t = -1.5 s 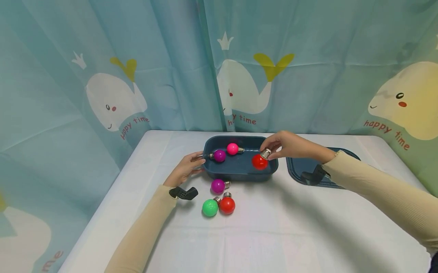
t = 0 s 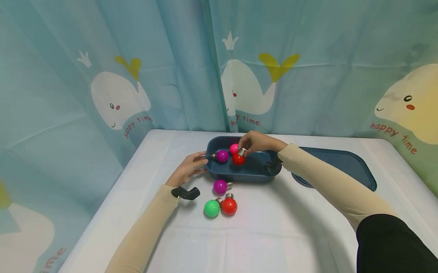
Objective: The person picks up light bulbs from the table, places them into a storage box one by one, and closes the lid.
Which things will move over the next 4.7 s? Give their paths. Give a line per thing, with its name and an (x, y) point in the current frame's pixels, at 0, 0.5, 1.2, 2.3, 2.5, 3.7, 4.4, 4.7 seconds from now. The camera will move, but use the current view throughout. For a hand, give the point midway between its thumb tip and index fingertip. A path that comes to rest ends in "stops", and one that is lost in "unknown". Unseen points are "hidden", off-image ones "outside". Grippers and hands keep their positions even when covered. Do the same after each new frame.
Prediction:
red light bulb: (239, 159) (236, 160) (229, 163) (227, 167) (226, 166) (235, 170) stops
right hand: (242, 154) (239, 156) (233, 158) (234, 165) (233, 165) (239, 163) (247, 159) (251, 160)

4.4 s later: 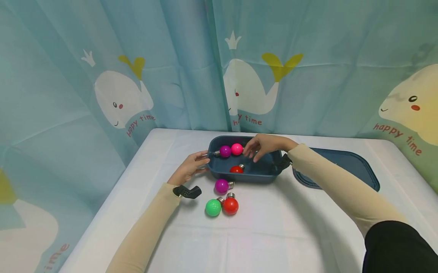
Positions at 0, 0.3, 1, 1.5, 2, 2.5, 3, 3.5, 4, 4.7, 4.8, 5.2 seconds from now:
right hand: (249, 158) (253, 159) (252, 170) (248, 178) (242, 184) (238, 190) (234, 195) (231, 200) (232, 203) (237, 203) stops

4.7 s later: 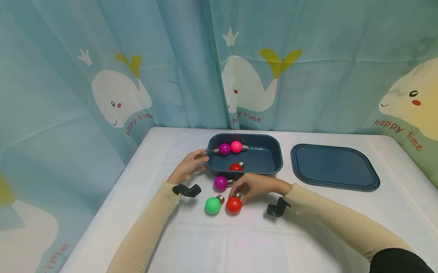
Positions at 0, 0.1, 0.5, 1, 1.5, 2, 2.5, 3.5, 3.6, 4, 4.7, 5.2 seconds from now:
red light bulb: (234, 205) (235, 205) (238, 205) (240, 207) (242, 205) (245, 205) (249, 205) (268, 191) (271, 189) (271, 179) (263, 158) (251, 149)
right hand: (236, 201) (236, 201) (239, 201) (242, 203) (246, 202) (251, 202) (254, 201) (275, 189) (277, 187) (277, 176) (269, 154) (256, 146)

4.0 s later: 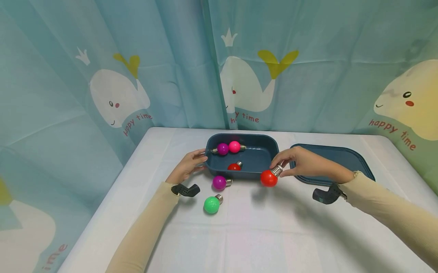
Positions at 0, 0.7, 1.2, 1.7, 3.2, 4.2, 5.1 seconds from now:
red light bulb: (270, 178) (261, 157) (249, 149) (239, 149) (238, 154) (242, 155) (241, 155)
right hand: (275, 175) (267, 153) (255, 145) (244, 144) (242, 150) (248, 152) (247, 155)

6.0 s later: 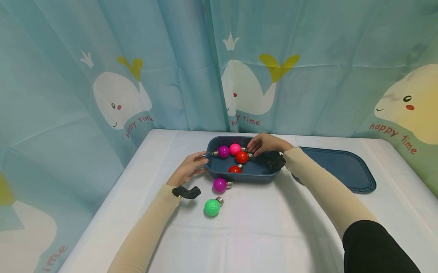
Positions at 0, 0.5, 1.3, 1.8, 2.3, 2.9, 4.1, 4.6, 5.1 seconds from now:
right hand: (251, 153) (252, 150) (251, 153) (245, 168) (236, 186) (225, 197) (218, 205) stops

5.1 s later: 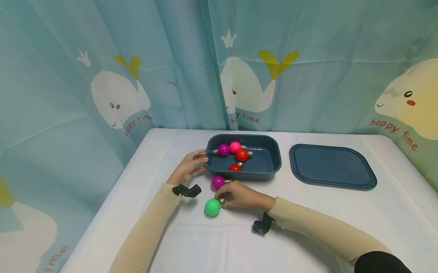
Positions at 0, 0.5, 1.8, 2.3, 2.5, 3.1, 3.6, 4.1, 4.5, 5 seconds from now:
green light bulb: (213, 207) (214, 207) (224, 211) (238, 207) (245, 204) (262, 181) (264, 163) (258, 162) (253, 164) (252, 166)
right hand: (218, 204) (219, 206) (230, 208) (243, 204) (249, 201) (267, 177) (267, 160) (260, 158) (255, 159) (254, 161)

